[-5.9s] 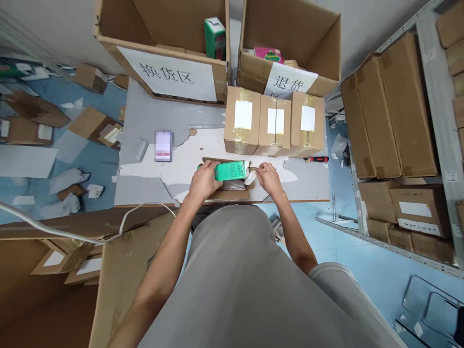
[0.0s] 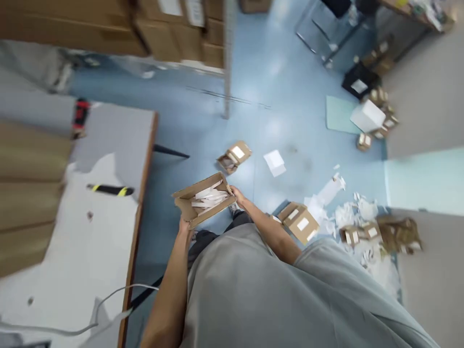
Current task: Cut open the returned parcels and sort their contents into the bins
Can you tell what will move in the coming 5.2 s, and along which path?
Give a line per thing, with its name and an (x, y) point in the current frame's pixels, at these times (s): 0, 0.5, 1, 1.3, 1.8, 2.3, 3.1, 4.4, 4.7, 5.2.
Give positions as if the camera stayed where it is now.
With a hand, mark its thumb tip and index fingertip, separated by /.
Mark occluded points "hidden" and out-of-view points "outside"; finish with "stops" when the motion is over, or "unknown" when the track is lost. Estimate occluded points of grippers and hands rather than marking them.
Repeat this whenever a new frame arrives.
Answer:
open cardboard box with paper filling: (205, 199) (326, 213) hidden hidden hidden hidden hidden hidden hidden hidden
long taped cardboard parcel: (22, 246) (22, 246) (22, 246) (22, 246) (22, 246) outside (55, 272) (81, 280) (81, 276) (51, 293)
right hand: (226, 186)/(224, 189) (325, 223)/(319, 223) unknown

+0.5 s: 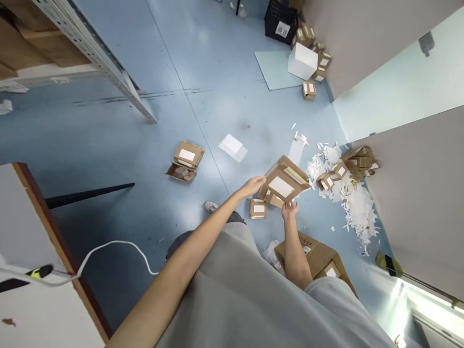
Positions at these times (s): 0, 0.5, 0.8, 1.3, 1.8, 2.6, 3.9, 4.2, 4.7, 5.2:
left hand: (265, 179)/(266, 180) (181, 217)/(179, 216) (107, 334)/(114, 325) outside outside outside outside outside outside outside

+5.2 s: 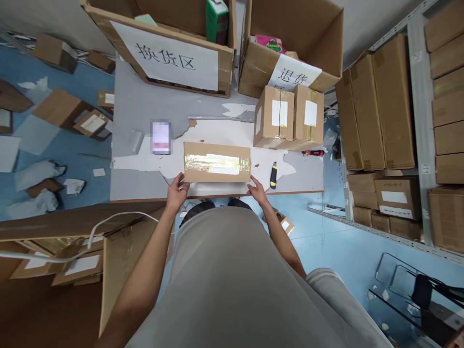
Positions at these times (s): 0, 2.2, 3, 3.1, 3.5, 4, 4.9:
long taped cardboard parcel: (217, 162) (214, 164) (214, 164) (214, 164) (213, 165) (218, 163) (227, 174)
taped cardboard parcel with split label: (275, 117) (275, 117) (263, 115) stops
taped cardboard parcel with white label: (309, 117) (310, 115) (299, 113) stops
black and yellow utility knife: (273, 175) (273, 175) (273, 175) (273, 175) (270, 170) (256, 178) (211, 173)
left hand: (189, 182)/(185, 171) (253, 136)/(242, 124) (259, 133)/(243, 127) (256, 135)/(239, 128) (199, 161)/(185, 155) (177, 164)/(189, 176) (201, 176)/(203, 169)
right hand: (245, 181)/(245, 174) (317, 139)/(318, 140) (291, 144)/(292, 141) (283, 152)/(288, 150) (265, 175)/(266, 172) (251, 174)/(252, 176) (214, 175)/(211, 169)

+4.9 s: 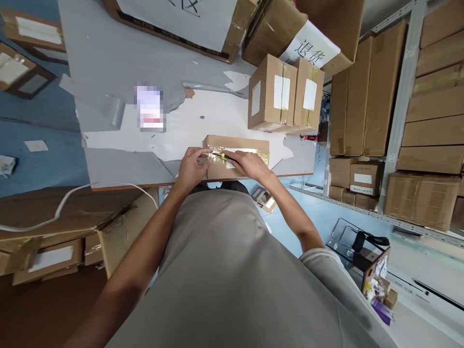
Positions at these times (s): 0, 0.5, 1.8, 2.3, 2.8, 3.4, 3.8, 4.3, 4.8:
long taped cardboard parcel: (236, 158) (236, 157) (241, 160) (237, 161) (227, 160) (252, 149) (256, 155) stops
black and yellow utility knife: (227, 158) (224, 159) (288, 158) (287, 160) (274, 162) (292, 149) (284, 153) (247, 164) (242, 161)
left hand: (210, 160)/(211, 152) (211, 162)/(212, 153) (220, 161)/(214, 155) (216, 160)/(210, 154) (204, 157)/(197, 154) (217, 160)/(216, 154) (240, 138)/(236, 134) (242, 142)/(239, 136) (241, 140)/(239, 136)
right hand: (228, 160)/(221, 152) (226, 161)/(219, 155) (291, 160)/(279, 160) (291, 161)/(278, 161) (273, 159)/(267, 158) (288, 150)/(280, 146) (284, 153)/(280, 145) (246, 168)/(244, 153) (245, 173)/(242, 160)

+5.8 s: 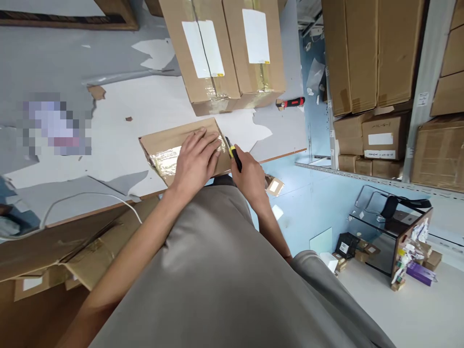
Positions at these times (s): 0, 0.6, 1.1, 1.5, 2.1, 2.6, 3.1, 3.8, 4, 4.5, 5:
long taped cardboard parcel: (181, 152) (184, 152) (183, 154) (184, 153) (175, 160) (156, 169) (195, 152) (193, 153) (194, 154) stops
black and yellow utility knife: (234, 155) (232, 152) (228, 149) (234, 163) (236, 162) (217, 151) (240, 138) (175, 162) (174, 163) (216, 154) (257, 141)
left hand: (221, 152)/(227, 143) (222, 152)/(226, 143) (220, 151)/(226, 140) (221, 151)/(225, 141) (207, 162)/(212, 147) (143, 188)/(131, 170) (167, 165)/(159, 158) (169, 170)/(164, 159) (169, 169)/(164, 158) (168, 167)/(161, 158) (168, 164)/(158, 160)
right hand: (234, 159)/(232, 145) (230, 156)/(228, 138) (229, 155)/(227, 137) (239, 172)/(237, 159) (233, 162)/(229, 157) (212, 144)/(212, 148) (239, 142)/(237, 139) (180, 166)/(180, 161) (180, 164)/(178, 161) (217, 150)/(216, 154) (256, 142)/(249, 144)

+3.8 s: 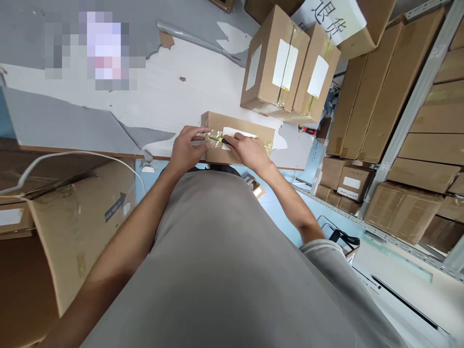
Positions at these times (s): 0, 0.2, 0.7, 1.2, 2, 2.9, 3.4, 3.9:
long taped cardboard parcel: (238, 138) (238, 139) (237, 139) (234, 140) (218, 139) (237, 139) stops
black and yellow utility knife: (223, 139) (222, 140) (255, 146) (285, 150) (264, 146) (259, 147) (219, 150) (217, 146)
right hand: (229, 144)/(224, 140) (230, 143)/(223, 139) (259, 144)/(252, 147) (287, 150)/(276, 150) (265, 144)/(258, 147) (254, 149)/(253, 139) (216, 153)/(222, 142) (214, 154)/(222, 143)

